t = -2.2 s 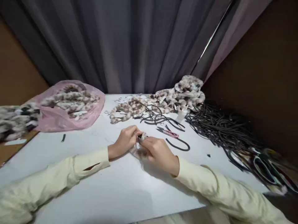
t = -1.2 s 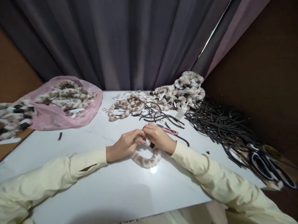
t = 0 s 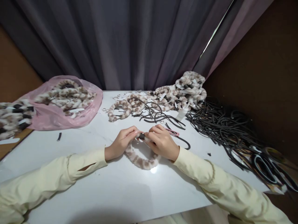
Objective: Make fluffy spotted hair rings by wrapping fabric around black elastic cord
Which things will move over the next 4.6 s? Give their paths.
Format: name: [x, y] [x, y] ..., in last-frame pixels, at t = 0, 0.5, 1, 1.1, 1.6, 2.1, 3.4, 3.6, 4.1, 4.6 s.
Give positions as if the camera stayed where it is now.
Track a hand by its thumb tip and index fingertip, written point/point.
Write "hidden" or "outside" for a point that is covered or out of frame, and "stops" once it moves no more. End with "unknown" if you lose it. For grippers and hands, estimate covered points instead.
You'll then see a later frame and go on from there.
fluffy spotted hair ring: [142, 154] [143, 153] [143, 153] [143, 153] [142, 154] [142, 147] [145, 138] [144, 137] [143, 142] [144, 142]
black elastic cord: [142, 136] [136, 146] [136, 146] [136, 146] [138, 136] [141, 159] [140, 152] [142, 149] [150, 151] hidden
left hand: [139, 130]/[139, 138] [141, 130]/[142, 137] [144, 136]/[145, 132] [143, 137]/[144, 133] [138, 142]/[137, 138] [155, 124]/[150, 122] [139, 127]/[146, 125] [137, 127]/[142, 123] [139, 125]/[142, 128] [148, 122]/[146, 124]
right hand: [146, 138]/[145, 139] [148, 136]/[143, 135] [149, 137]/[145, 136] [149, 138]/[144, 136] [148, 140]/[143, 138] [149, 134]/[147, 133] [143, 137]/[147, 140] [147, 136]/[147, 139] [150, 140]/[147, 141] [149, 135]/[146, 137]

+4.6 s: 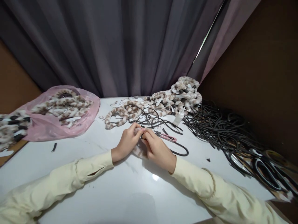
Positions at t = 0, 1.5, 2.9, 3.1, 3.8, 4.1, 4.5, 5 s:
fluffy spotted hair ring: [140, 149] [137, 149] [144, 151] [140, 143] [136, 137] [136, 139] [136, 144] [134, 140]
black elastic cord: hidden [140, 135] [144, 134] [141, 132] [137, 126] [137, 128] [139, 129] [138, 125]
left hand: [144, 129]/[142, 131] [141, 128]/[140, 130] [145, 130]/[143, 133] [142, 126]/[139, 133] [137, 123]/[136, 124] [137, 124]/[137, 122] [140, 127]/[139, 123] [138, 124]/[136, 119]
right hand: [145, 142]/[142, 144] [145, 151]/[145, 155] [155, 140]/[148, 141] [150, 143]/[141, 141] [144, 133]/[144, 139] [148, 129]/[144, 133] [139, 125]/[141, 131] [140, 128]/[138, 123]

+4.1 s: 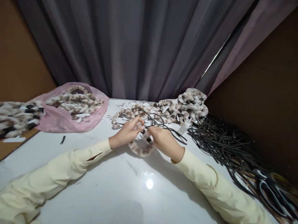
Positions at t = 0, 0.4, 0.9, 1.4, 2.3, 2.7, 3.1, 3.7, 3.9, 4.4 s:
fluffy spotted hair ring: [142, 142] [141, 148] [141, 143] [144, 146] [133, 138] [134, 137] [135, 135] [141, 146] [142, 147] [145, 154]
black elastic cord: [143, 131] [146, 133] [146, 129] [149, 131] [140, 125] [141, 125] [139, 125] [146, 131] [147, 133] [142, 143]
left hand: [144, 128]/[144, 126] [148, 131]/[147, 127] [146, 128]/[144, 123] [149, 127]/[146, 123] [139, 124]/[134, 125] [142, 121]/[137, 119] [139, 120]/[136, 115] [147, 131]/[145, 126] [146, 135]/[146, 129] [133, 155]/[134, 161]
right hand: [154, 134]/[150, 138] [146, 129]/[147, 135] [148, 132]/[146, 127] [146, 134]/[148, 132] [134, 140]/[131, 127] [136, 132]/[134, 135] [145, 138]/[143, 143] [147, 126]/[151, 132] [144, 128]/[149, 134] [148, 140]/[151, 139]

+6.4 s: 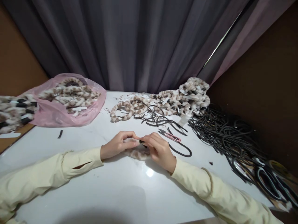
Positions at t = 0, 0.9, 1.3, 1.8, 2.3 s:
black elastic cord: [142, 141] [143, 140] [144, 134] [145, 136] [147, 141]
left hand: [139, 142]/[139, 143] [140, 140]/[138, 144] [137, 129]/[141, 128] [138, 132]/[142, 130] [138, 130]/[141, 132]
right hand: [148, 144]/[139, 142] [146, 140]/[143, 136] [145, 139]/[143, 127] [150, 142]/[144, 129] [145, 140]/[146, 141]

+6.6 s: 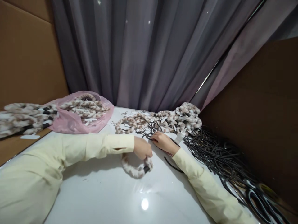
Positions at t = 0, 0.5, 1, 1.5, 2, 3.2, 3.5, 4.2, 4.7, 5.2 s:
fluffy spotted hair ring: [137, 164] [138, 148] [138, 149] [139, 151] [140, 152] [139, 159] stops
black elastic cord: hidden [159, 128] [171, 128] [158, 144] [158, 141] [156, 138] stops
left hand: [144, 155]/[147, 156] [142, 146]/[136, 153] [141, 148]/[141, 153] [142, 151]/[140, 155] [142, 160]/[142, 159] [143, 155]/[135, 159] [143, 149]/[134, 157] [142, 155]/[133, 158] [142, 152]/[134, 156] [142, 156]/[135, 155]
right hand: [154, 141]/[151, 141] [161, 126]/[159, 126] [178, 116]/[178, 112] [168, 131]/[163, 130] [172, 125]/[170, 118] [135, 135]/[128, 134] stops

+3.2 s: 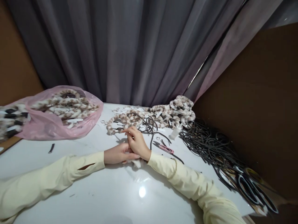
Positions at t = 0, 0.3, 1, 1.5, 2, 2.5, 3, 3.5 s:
fluffy spotted hair ring: [135, 161] [134, 160] [136, 162] [136, 162] [135, 162] [133, 150] [132, 146] [126, 154]
black elastic cord: [152, 136] [152, 137] [152, 136] [152, 136] [153, 137] [152, 135] [150, 149] [144, 150]
left hand: [140, 155]/[131, 161] [139, 150]/[129, 158] [138, 156]/[129, 160] [138, 153]/[130, 157] [138, 157]/[130, 156] [139, 162]/[135, 160] [140, 150]/[135, 152] [138, 145]/[140, 151]
right hand: [129, 134]/[120, 133] [128, 133]/[121, 133] [128, 134]/[121, 134] [129, 134]/[121, 134] [129, 135]/[120, 134] [161, 110]/[158, 105] [148, 138]/[144, 137] [142, 148]/[139, 151]

